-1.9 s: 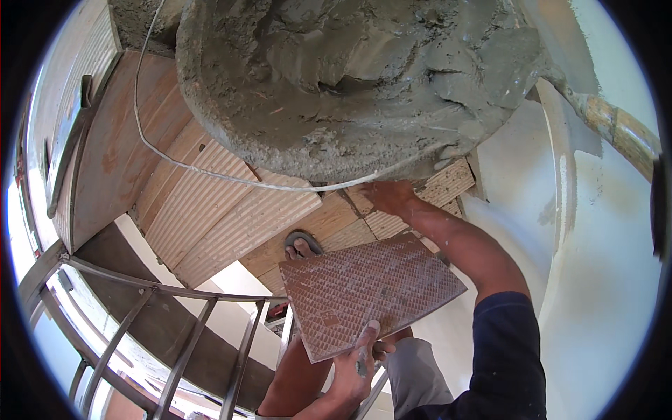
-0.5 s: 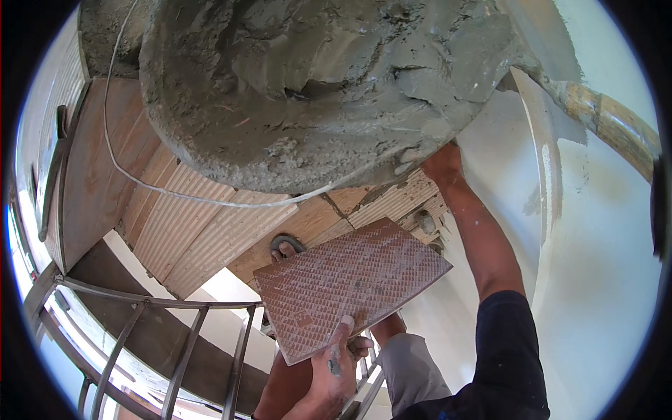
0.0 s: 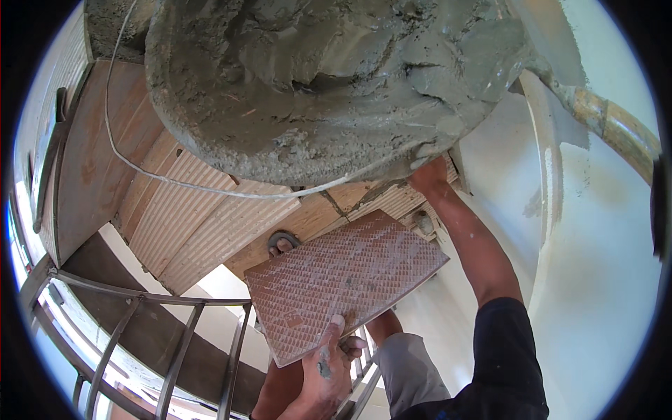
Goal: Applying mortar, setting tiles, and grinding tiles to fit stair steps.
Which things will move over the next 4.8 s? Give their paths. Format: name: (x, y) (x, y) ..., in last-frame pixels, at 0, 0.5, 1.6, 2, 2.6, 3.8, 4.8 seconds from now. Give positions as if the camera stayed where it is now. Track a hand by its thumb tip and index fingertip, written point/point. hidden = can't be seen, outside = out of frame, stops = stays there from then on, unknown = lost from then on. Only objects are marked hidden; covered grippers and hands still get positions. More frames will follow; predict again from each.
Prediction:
wood-look ceramic tile with brown patterned back: (338, 281) (346, 285) (302, 294) (306, 291) (322, 296) (382, 162) (363, 157)
left hand: (337, 321)/(337, 314) (345, 320)/(346, 313) (297, 332)/(300, 326) (298, 337)/(304, 331) (330, 330)/(334, 323) (320, 221)/(328, 211) (324, 214)/(304, 205)
right hand: (405, 160)/(412, 138) (424, 151)/(431, 127) (325, 210)/(316, 186) (362, 171)/(369, 140) (430, 197)/(438, 183) (394, 145)/(391, 172) (391, 130)/(384, 138)

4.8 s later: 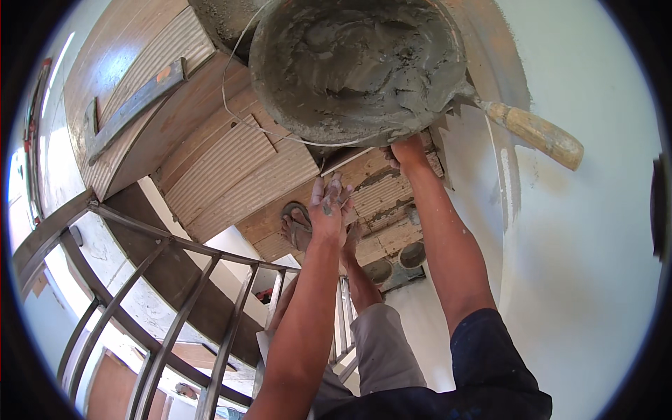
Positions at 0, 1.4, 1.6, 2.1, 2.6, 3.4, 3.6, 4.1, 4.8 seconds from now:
wood-look ceramic tile with brown patterned back: (368, 147) (366, 145) (370, 142) (380, 168) (349, 251) (362, 218) (378, 247) (392, 247) (381, 244)
metal hatchet: (130, 107) (130, 107) (130, 107) (130, 107) (130, 107) (241, 286) (404, 240) (428, 161) (445, 134)
left hand: (335, 184)/(319, 179) (332, 177)/(329, 167) (334, 173)/(334, 168) (359, 184)/(368, 189) (377, 256)/(388, 268) (405, 265)/(396, 261) (398, 270)/(391, 269) (408, 273)/(397, 278) (405, 266)/(394, 271)
right hand: (390, 129)/(384, 135) (382, 129)/(377, 145) (389, 129)/(387, 136) (400, 163)/(399, 171) (288, 219)/(295, 196) (306, 286)/(283, 264) (456, 239)/(450, 221) (470, 160)/(452, 145) (485, 149)/(481, 135)

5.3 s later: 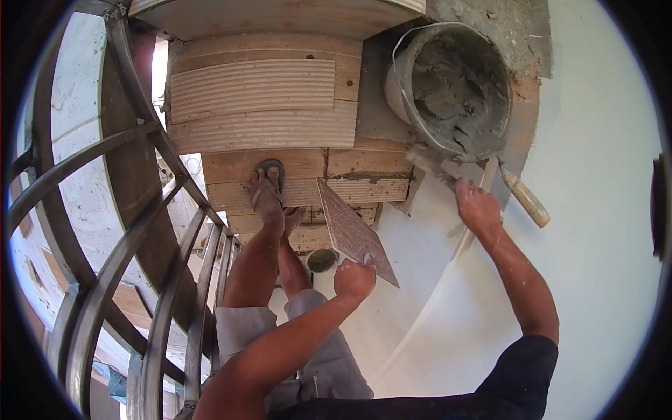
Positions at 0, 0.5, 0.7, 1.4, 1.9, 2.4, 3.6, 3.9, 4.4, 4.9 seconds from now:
metal hatchet: (439, 170) (433, 175) (472, 172) (424, 181) (414, 186) (418, 191) (438, 179) (457, 172) (449, 173) (433, 172)
left hand: (373, 260)/(355, 262) (370, 259)/(353, 264) (375, 257)/(358, 261) (373, 259)/(355, 263) (372, 256)/(353, 259) (374, 258)/(356, 261) (373, 250)/(356, 253) (374, 247)/(355, 248) (374, 252)/(358, 254) (371, 255)/(352, 251)
right hand: (466, 194)/(465, 182) (463, 199)/(464, 187) (474, 188)/(474, 178) (461, 200)/(461, 192) (454, 201)/(455, 193) (461, 202)/(460, 190) (472, 196)/(472, 190) (483, 187)/(482, 183) (478, 192)/(478, 186) (470, 196)/(470, 186)

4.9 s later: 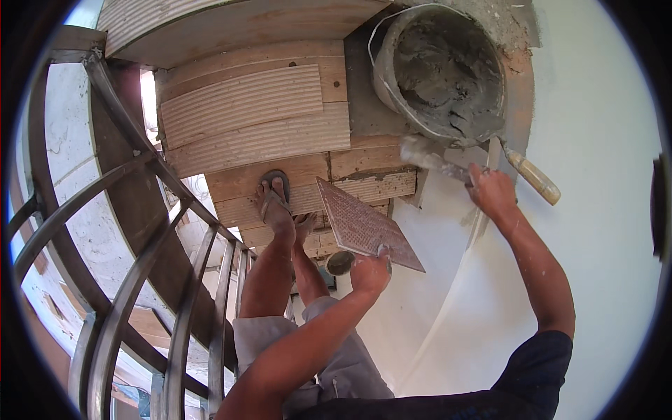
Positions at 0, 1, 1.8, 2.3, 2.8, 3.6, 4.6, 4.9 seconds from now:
wood-look ceramic tile with brown patterned back: (363, 227) (372, 223) (366, 224) (374, 226) (379, 216) (367, 206) (358, 222) (343, 205)
metal hatchet: (439, 163) (480, 155) (444, 218) outside outside outside stops
left hand: (387, 254)/(368, 252) (390, 246)/(376, 250) (392, 245)/(374, 250) (398, 245)/(383, 248) (391, 231)/(392, 233) (366, 214)/(362, 213) (339, 238)/(341, 240) (323, 225)/(327, 228)
right hand: (480, 182)/(478, 171) (485, 176)/(483, 170) (477, 238)/(484, 228) outside outside (394, 219)/(377, 232) (383, 144)/(398, 136) (395, 150)/(409, 141)

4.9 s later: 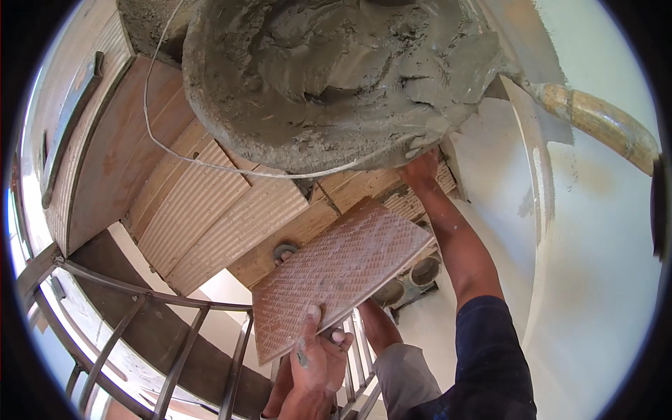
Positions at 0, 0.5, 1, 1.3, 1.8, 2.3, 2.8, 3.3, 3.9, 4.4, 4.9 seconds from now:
wood-look ceramic tile with brown patterned back: (336, 273) (341, 280) (326, 281) (324, 273) (324, 271) (349, 231) (377, 212) (382, 169) (355, 167) (356, 166) (380, 147)
left hand: (313, 310)/(327, 306) (316, 313)/(329, 310) (309, 313)/(323, 309) (297, 311)/(309, 307) (300, 305)/(312, 302) (337, 260)/(341, 254) (357, 238)/(363, 232) (329, 233)/(316, 223) (337, 226)/(318, 209) (335, 228)/(318, 204) (326, 236)/(314, 212)
right hand: (404, 148)/(416, 128) (405, 147)/(411, 129) (399, 140)/(404, 122) (345, 212)/(358, 200) (376, 206)/(394, 189) (392, 256)/(384, 255) (392, 211)/(393, 220) (403, 148)/(402, 156) (401, 128)/(401, 119) (392, 120)/(390, 128) (394, 119)/(389, 131)

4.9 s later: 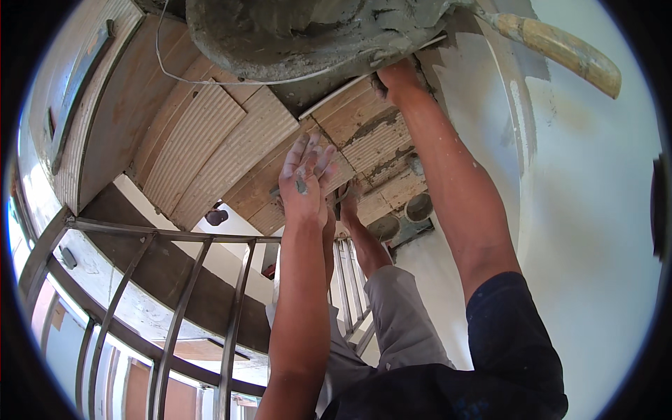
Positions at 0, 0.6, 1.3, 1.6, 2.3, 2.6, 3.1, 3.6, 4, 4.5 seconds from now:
wood-look ceramic tile with brown patterned back: (362, 80) (360, 75) (359, 78) (360, 77) (355, 101) (351, 106) (348, 112) (352, 103) (358, 97) (360, 95)
left hand: (313, 154)/(302, 137) (298, 159)/(283, 144) (299, 126)/(294, 116) (300, 126)/(295, 118) (301, 116)/(294, 104) (301, 118)/(290, 107) (308, 117)/(283, 105) (302, 111)/(283, 99) (300, 110)/(281, 96) (299, 109)/(279, 91)
right hand: (374, 54)/(369, 65) (373, 57)/(368, 67) (368, 55)/(365, 65) (373, 55)/(371, 67) (357, 153)/(356, 154) (342, 146)/(344, 140) (313, 102)/(320, 97) (315, 96)/(320, 92) (312, 99)/(318, 94) (309, 100)/(317, 94)

